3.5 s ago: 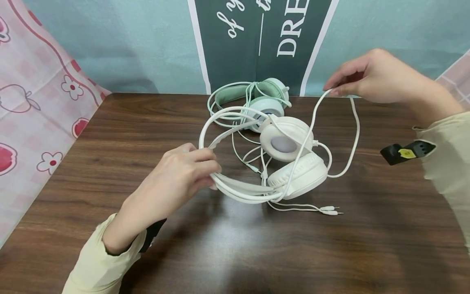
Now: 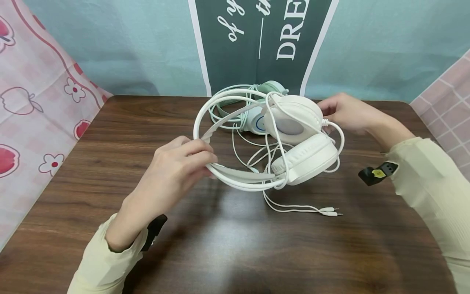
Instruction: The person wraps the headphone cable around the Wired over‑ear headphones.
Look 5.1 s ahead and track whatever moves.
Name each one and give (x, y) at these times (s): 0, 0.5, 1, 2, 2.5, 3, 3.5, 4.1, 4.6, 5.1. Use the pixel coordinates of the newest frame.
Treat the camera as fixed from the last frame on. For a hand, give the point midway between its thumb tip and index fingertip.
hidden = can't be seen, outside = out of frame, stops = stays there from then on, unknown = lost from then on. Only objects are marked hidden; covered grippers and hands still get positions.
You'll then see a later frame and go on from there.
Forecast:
white wired over-ear headphones: (273, 140) (262, 119) (251, 111) (225, 97) (225, 92) (221, 91) (216, 89) (222, 83) (228, 82) (226, 80)
left hand: (221, 169) (205, 153) (200, 146) (177, 132) (182, 129) (178, 127) (175, 125) (180, 123) (191, 122) (193, 117)
right hand: (322, 122) (328, 123) (332, 130) (348, 136) (349, 137) (351, 141) (355, 132) (331, 151) (311, 172) (307, 180)

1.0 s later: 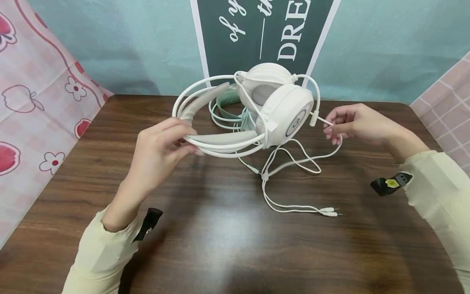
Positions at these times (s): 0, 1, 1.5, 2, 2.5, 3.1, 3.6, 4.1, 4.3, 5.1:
white wired over-ear headphones: (253, 111) (227, 96) (226, 92) (222, 91) (218, 89) (224, 83) (230, 82) (228, 80) (223, 81) (227, 90)
left hand: (201, 145) (179, 132) (183, 128) (180, 126) (177, 124) (182, 122) (192, 121) (195, 117) (197, 119) (205, 127)
right hand: (333, 130) (349, 137) (349, 138) (351, 141) (356, 133) (332, 152) (311, 172) (307, 180) (313, 172) (316, 170)

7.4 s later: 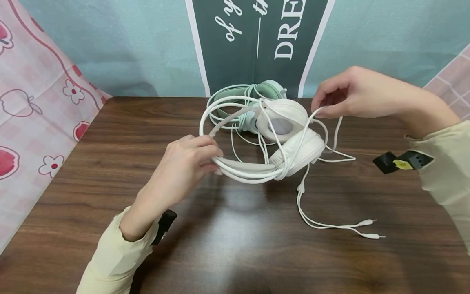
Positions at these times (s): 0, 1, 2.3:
white wired over-ear headphones: (269, 140) (266, 155) (286, 169)
left hand: (225, 169) (221, 179) (238, 189)
right hand: (323, 114) (333, 104) (307, 102)

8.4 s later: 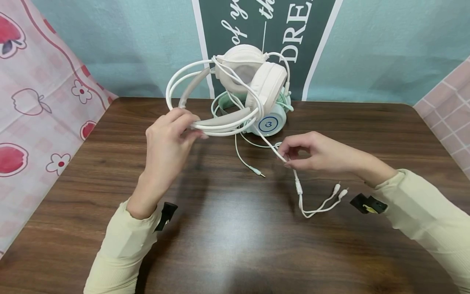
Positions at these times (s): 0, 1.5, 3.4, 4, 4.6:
white wired over-ear headphones: (234, 91) (237, 112) (240, 129) (241, 133) (242, 137)
left hand: (207, 127) (210, 147) (207, 161) (206, 166) (209, 166)
right hand: (290, 163) (298, 146) (324, 118) (322, 112) (316, 107)

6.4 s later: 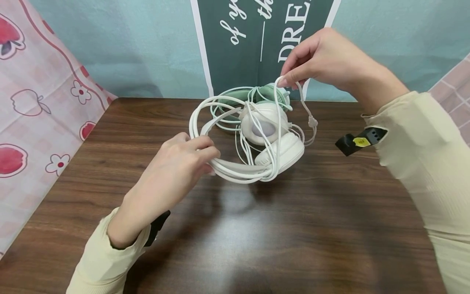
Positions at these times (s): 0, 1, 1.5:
white wired over-ear headphones: (251, 140) (283, 157) (291, 162)
left hand: (218, 167) (242, 182) (246, 185)
right hand: (288, 81) (290, 104) (297, 110)

